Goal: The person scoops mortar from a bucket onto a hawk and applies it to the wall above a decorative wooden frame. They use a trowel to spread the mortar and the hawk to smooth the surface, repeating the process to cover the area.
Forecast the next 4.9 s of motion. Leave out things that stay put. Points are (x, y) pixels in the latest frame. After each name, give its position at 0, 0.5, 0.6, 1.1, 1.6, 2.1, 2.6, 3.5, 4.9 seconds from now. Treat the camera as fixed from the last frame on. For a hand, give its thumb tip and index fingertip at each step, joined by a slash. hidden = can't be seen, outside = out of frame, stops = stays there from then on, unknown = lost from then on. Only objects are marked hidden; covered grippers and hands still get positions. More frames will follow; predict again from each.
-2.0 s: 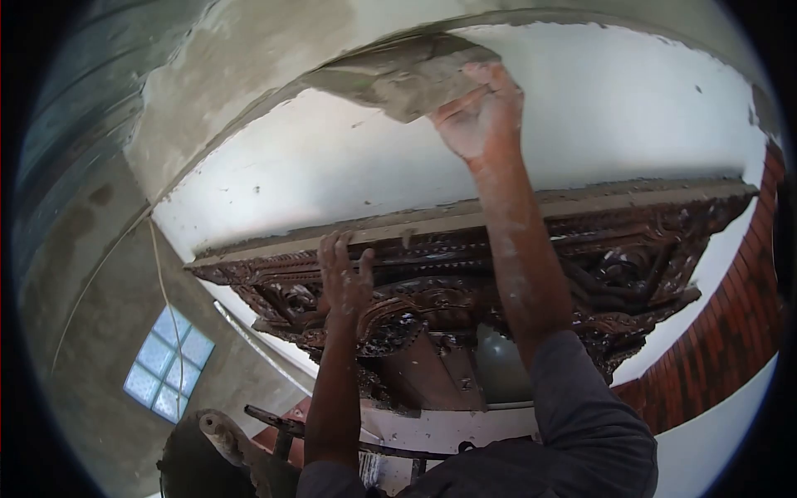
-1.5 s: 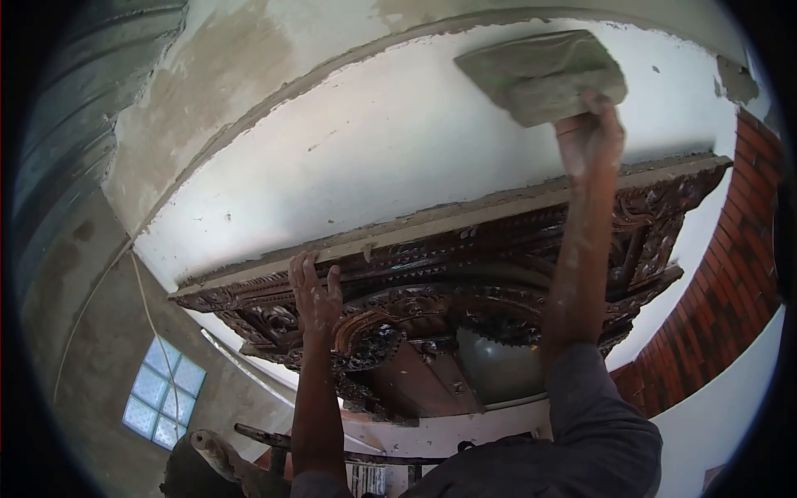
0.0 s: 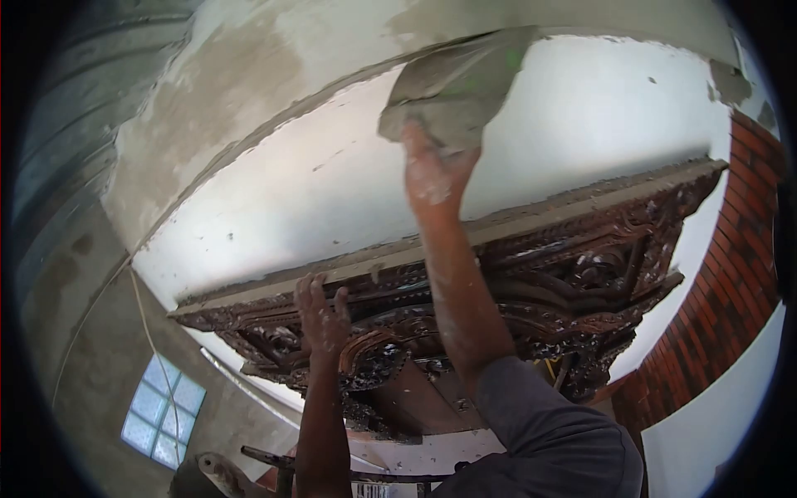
green plastering hawk coated in mortar: (455, 87) (221, 204) (240, 223) (339, 263) (269, 364) (268, 377) (344, 406) (407, 427) (331, 377)
pointed trowel with wooden handle: (224, 477) (224, 477) (224, 477) (224, 477) (224, 477) outside (337, 345) (472, 373) (415, 75)
left hand: (340, 291)/(322, 278) (340, 290)/(317, 277) (339, 290)/(315, 276) (335, 329)/(329, 302) (246, 388)/(255, 359) (248, 418)/(252, 393) (299, 401)/(319, 381) (360, 419)/(381, 403) (287, 385)/(303, 365)
right hand: (402, 124)/(454, 95) (209, 255)/(229, 205) (225, 264)/(239, 224) (347, 293)/(347, 254) (336, 430)/(334, 421) outside (387, 399)/(390, 389) (497, 415)/(500, 397) (419, 123)/(428, 87)

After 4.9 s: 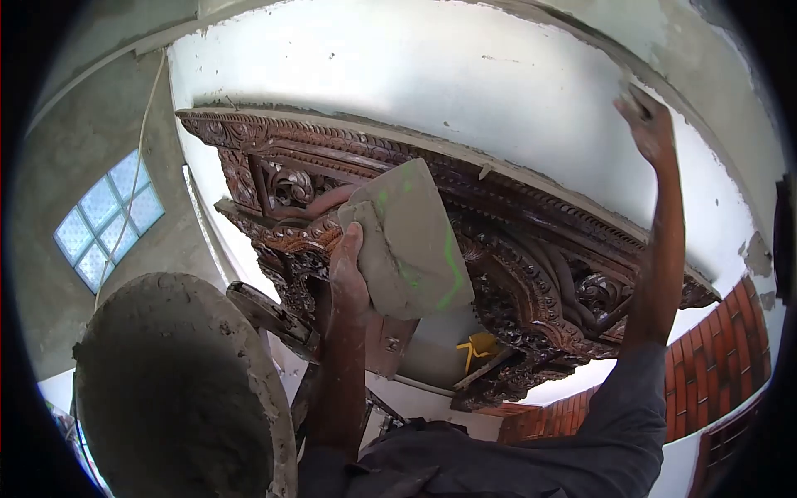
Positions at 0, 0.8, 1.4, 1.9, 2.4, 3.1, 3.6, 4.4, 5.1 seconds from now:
green plastering hawk coated in mortar: (406, 240) (395, 234) (350, 212) (379, 221) (378, 219) (382, 224) (382, 222) (393, 230) (352, 172)
pointed trowel with wooden handle: (623, 72) (631, 81) (473, 259) (505, 118) (567, 41) (572, 30) (527, 47) (685, 137) (397, 240)
left hand: (351, 226)/(371, 214) (340, 222)/(358, 206) (294, 243)/(303, 216) (315, 239)/(337, 213) (314, 238)/(328, 214) (322, 233)/(341, 214) (325, 230)/(342, 209) (335, 223)/(357, 205) (317, 228)/(302, 201)
right hand: (615, 101)/(625, 86) (634, 132)/(638, 114) (515, 290)/(516, 271) (533, 180)/(543, 157) (577, 92)/(585, 76) (584, 72)/(592, 57) (559, 99)/(564, 83) (686, 165)/(689, 151) (442, 297)/(447, 279)

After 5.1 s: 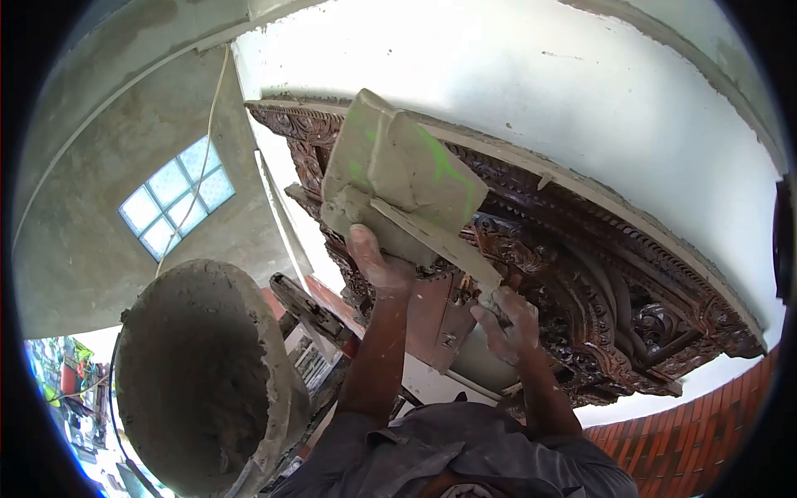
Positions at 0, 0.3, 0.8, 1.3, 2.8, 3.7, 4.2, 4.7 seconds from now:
green plastering hawk coated in mortar: (398, 177) (386, 182) (389, 188) (385, 187) (394, 191) (447, 222) (425, 212) (436, 210)
pointed trowel with wooden handle: (446, 247) (436, 218) (483, 20) outside outside (552, 218) (536, 226) outside
left hand: (357, 231)/(349, 202) (345, 262)/(346, 210) (347, 248)/(344, 216) (343, 245)/(341, 217) (336, 230)/(348, 209) (365, 218)/(400, 187) (359, 225)/(395, 189) (373, 215)/(399, 197)
right hand: (479, 313)/(487, 295) (471, 267)/(478, 255) (532, 66)/(541, 47) (480, 22)/(494, 11) (516, 27)/(524, 11) (620, 238)/(609, 251) (599, 239)/(598, 219) (503, 18)/(515, 6)

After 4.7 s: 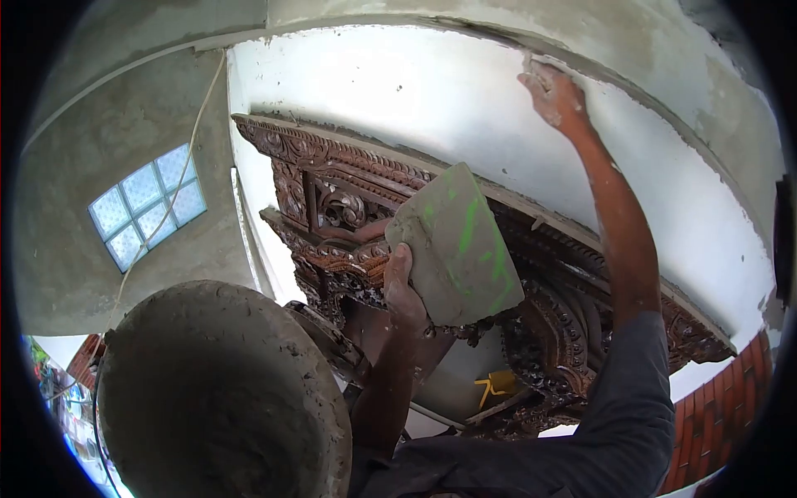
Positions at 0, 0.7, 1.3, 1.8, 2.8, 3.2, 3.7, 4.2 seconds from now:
green plastering hawk coated in mortar: (455, 245) (449, 241) (450, 245) (449, 251) (445, 260) (454, 264) (447, 263) (447, 267)
pointed trowel with wooden handle: (498, 39) (478, 36) (602, 74) (712, 171) (490, 40) (472, 56) (468, 32) (454, 28)
right hand: (525, 79)/(534, 67) (501, 72)/(509, 65) (619, 118)/(622, 107) (712, 211)/(714, 202) (511, 79)/(526, 80) (500, 93)/(511, 90) (491, 70)/(504, 74) (470, 65)/(486, 71)

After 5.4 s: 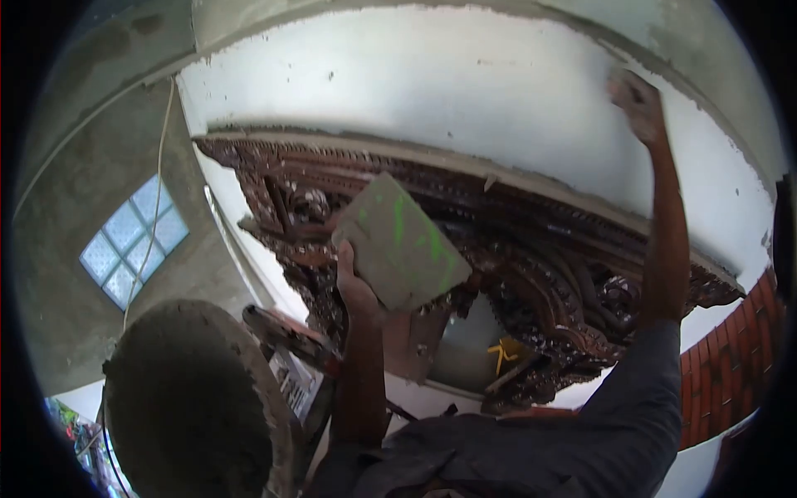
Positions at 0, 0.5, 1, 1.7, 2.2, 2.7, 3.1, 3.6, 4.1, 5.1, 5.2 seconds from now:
green plastering hawk coated in mortar: (398, 244) (402, 273) (388, 213) (365, 112) (332, 23) (296, 66) (310, 23) (263, 50) (356, 24) (619, 130) (564, 97)
pointed trowel with wooden handle: (598, 45) (501, 275) (229, 428) (236, 380) stops
left hand: (343, 245)/(364, 225) (359, 264)/(373, 250) (358, 294)/(361, 270) (319, 122)/(331, 100) (294, 28)/(305, 17) (263, 79)/(269, 65) (273, 25)/(282, 14) (259, 53)/(254, 48) (387, 22)/(340, 20) (631, 185)/(641, 147) (586, 127)/(576, 101)
right hand: (609, 83)/(609, 75) (527, 331)/(525, 317) (234, 374)/(215, 357) (533, 182)/(543, 167) (528, 182)/(546, 167) (523, 182)/(543, 166) (524, 185)/(545, 167) (524, 183)/(544, 167) (525, 183)/(545, 169) (523, 186)/(539, 181) (533, 188)/(545, 181)

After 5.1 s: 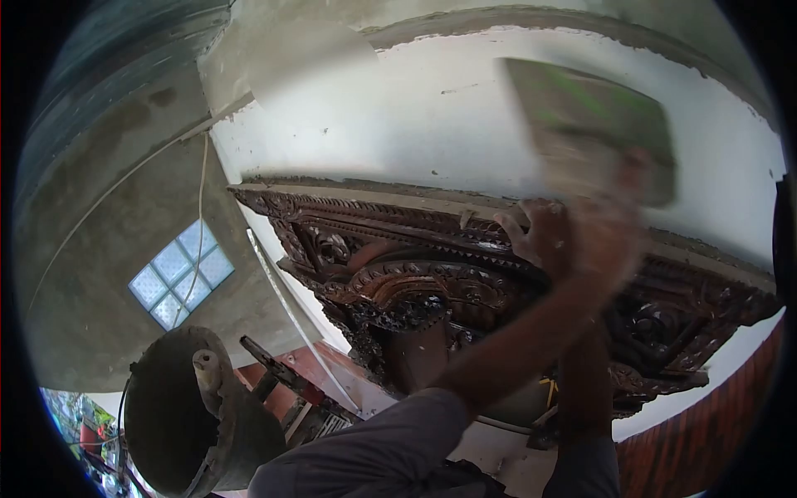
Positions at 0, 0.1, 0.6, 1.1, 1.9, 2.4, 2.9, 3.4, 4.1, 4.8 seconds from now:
green plastering hawk coated in mortar: (592, 131) (511, 110) (449, 47) (478, 54) (513, 55) (276, 106) (426, 62) (352, 85) (557, 50) (357, 63)
left hand: (621, 198)/(623, 146) (543, 138)/(529, 110) (414, 38)/(419, 27) (448, 45)/(452, 38) (494, 44)/(494, 25) (287, 105)/(286, 100) (477, 62)/(450, 47) (349, 73)/(348, 63) (567, 12)/(546, 36) (388, 29)/(342, 68)

